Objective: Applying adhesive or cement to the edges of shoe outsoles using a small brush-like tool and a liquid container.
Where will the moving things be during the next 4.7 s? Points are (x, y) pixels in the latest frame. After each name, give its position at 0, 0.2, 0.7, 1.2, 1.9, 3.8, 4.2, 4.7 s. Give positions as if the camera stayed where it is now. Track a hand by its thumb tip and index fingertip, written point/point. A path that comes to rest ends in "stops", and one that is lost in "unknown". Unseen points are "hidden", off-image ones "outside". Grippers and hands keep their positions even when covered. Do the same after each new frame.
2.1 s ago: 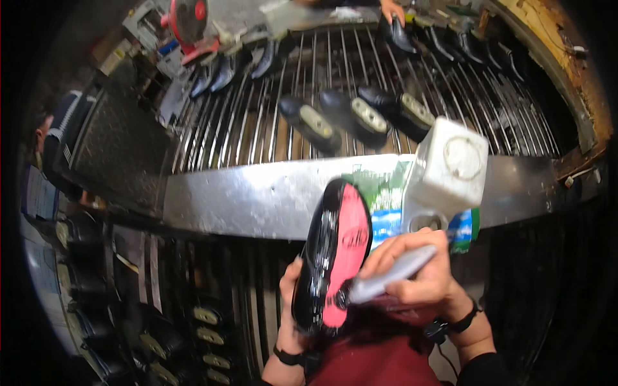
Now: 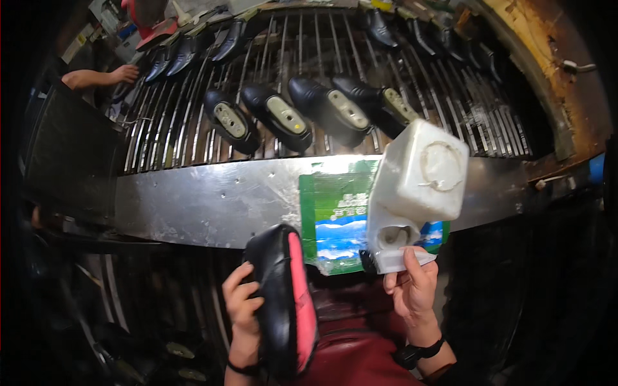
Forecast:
grey-handled glue brush: (396, 260) (353, 277) (323, 219) (334, 361) (360, 354) (350, 355) (360, 356) (387, 318)
black shoe with pink bottom: (282, 299) (282, 285) (282, 286) (286, 291) (290, 283) (301, 280) (292, 280) (300, 268)
left hand: (263, 295)/(256, 294) (274, 286)/(272, 284) (277, 287)/(276, 286) (279, 279)/(275, 276) (272, 266)/(274, 243) (278, 284)/(289, 259) (269, 271)/(289, 264) (277, 265)/(291, 249)
right hand: (412, 250)/(402, 252) (359, 270)/(355, 266) (320, 214)/(321, 217) (330, 369)/(328, 361) (350, 365)/(349, 352) (344, 360)/(344, 351) (350, 361)/(355, 349) (384, 319)/(373, 306)

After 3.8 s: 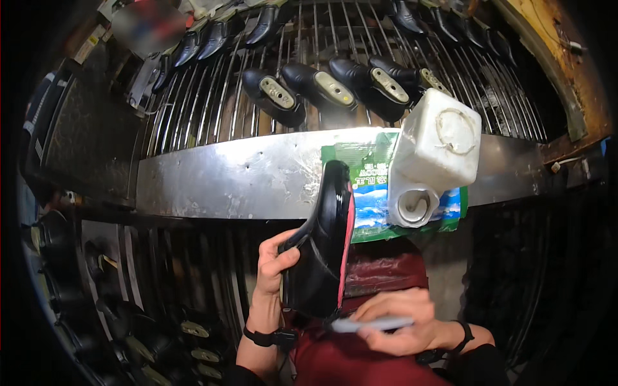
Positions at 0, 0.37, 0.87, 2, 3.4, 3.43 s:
grey-handled glue brush: (369, 324) (380, 322) (410, 272) (408, 210) (399, 238) (389, 238)
black shoe with pink bottom: (322, 246) (313, 244) (321, 232) (221, 102) (248, 97) (248, 97)
left hand: (298, 252)/(310, 229) (290, 237)/(310, 232) (297, 232)/(313, 216) (237, 103)/(213, 116) (292, 254)/(291, 243) (292, 255)/(291, 245)
right hand: (363, 330)/(363, 320) (370, 328)/(375, 314) (406, 276)/(395, 257) (410, 209)/(409, 203) (412, 220)/(406, 222) (400, 226)/(395, 225)

